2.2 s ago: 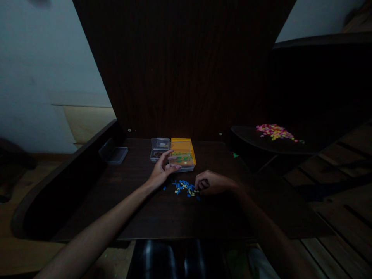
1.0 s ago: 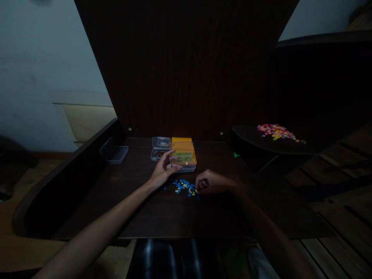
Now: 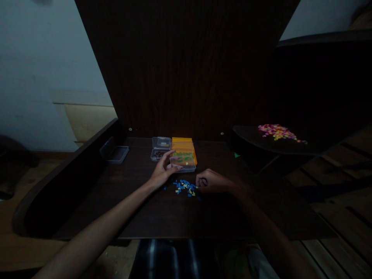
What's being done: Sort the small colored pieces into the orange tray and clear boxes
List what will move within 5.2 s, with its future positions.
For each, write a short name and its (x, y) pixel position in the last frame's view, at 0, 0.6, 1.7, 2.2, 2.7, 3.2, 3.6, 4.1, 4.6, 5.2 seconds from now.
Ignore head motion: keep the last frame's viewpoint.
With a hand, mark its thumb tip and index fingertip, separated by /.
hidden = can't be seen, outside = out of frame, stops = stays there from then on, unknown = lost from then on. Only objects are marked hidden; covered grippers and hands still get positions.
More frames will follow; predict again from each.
left hand: (181, 168)/(175, 152) (181, 168)/(175, 152) (186, 175)/(181, 156) (185, 173)/(180, 154) (183, 170)/(176, 152) stops
right hand: (200, 190)/(198, 189) (200, 189)/(198, 189) (186, 169)/(185, 170) (187, 166)/(184, 167) (195, 191)/(195, 190) (195, 198)/(194, 194) (195, 198)/(194, 197) (200, 196)/(197, 196) (197, 191)/(196, 192) (198, 189)/(196, 191)

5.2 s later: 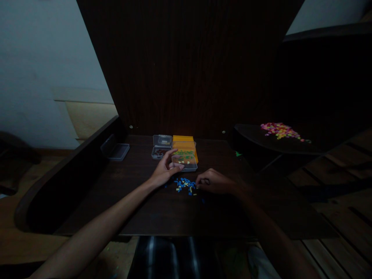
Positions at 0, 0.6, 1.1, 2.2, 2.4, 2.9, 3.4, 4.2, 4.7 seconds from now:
left hand: (183, 168)/(177, 150) (183, 168)/(178, 150) (183, 168)/(177, 150) (183, 168)/(178, 150) (184, 168)/(178, 150) (186, 171)/(181, 152) (187, 176)/(183, 153) (184, 170)/(178, 150) (184, 170)/(177, 150)
right hand: (199, 188)/(197, 189) (197, 196)/(198, 192) (199, 195)/(198, 196) (199, 189)/(198, 190) (198, 188)/(198, 188) (189, 166)/(188, 167) (188, 168)/(185, 169) (202, 202)/(201, 197) (193, 188)/(193, 186)

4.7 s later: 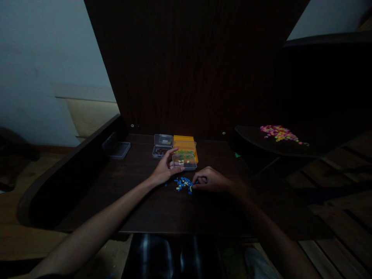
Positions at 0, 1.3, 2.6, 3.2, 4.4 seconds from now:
clear plastic box with hinged lid: (184, 160) (184, 160) (178, 152) (142, 131) (141, 132)
left hand: (184, 169)/(178, 150) (184, 169)/(178, 150) (178, 161)/(171, 143) (148, 139)/(135, 125) (146, 138)/(133, 126)
right hand: (192, 188)/(193, 186) (198, 192)/(193, 189) (194, 189)/(193, 188) (171, 157)/(169, 156) (165, 153)/(161, 154)

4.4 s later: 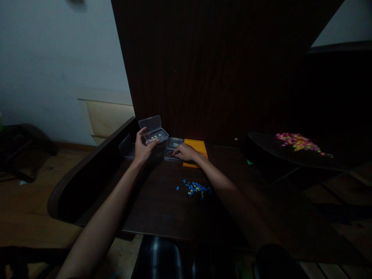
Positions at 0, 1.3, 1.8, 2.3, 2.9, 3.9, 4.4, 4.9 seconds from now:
clear plastic box with hinged lid: (154, 134) (195, 162) (197, 164) (196, 164) (195, 163) (196, 162) (196, 164) (198, 165)
left hand: (159, 141)/(147, 128) (195, 172)/(188, 152) (196, 174)/(190, 153) (196, 174)/(189, 154) (195, 173)/(188, 153) (195, 173)/(189, 153) (196, 174)/(189, 154) (197, 176)/(191, 155)
right hand: (176, 156)/(172, 156) (205, 199)/(200, 198) (206, 197)/(201, 195) (205, 199)/(202, 198) (204, 193)/(202, 193) (207, 193)/(206, 194) (207, 185)/(207, 186) (206, 167)/(204, 166)

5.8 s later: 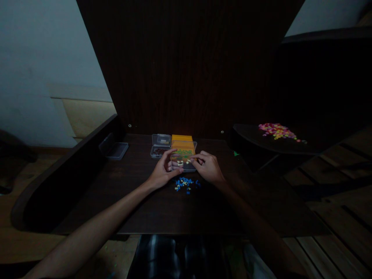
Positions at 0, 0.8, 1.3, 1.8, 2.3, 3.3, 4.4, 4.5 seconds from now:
right hand: (192, 159)/(190, 160) (193, 186)/(191, 185) (193, 177)/(193, 178) (193, 165)/(193, 167) (191, 168)/(191, 171) (193, 177)/(192, 178) (192, 170)/(191, 172) (192, 167)/(190, 169)

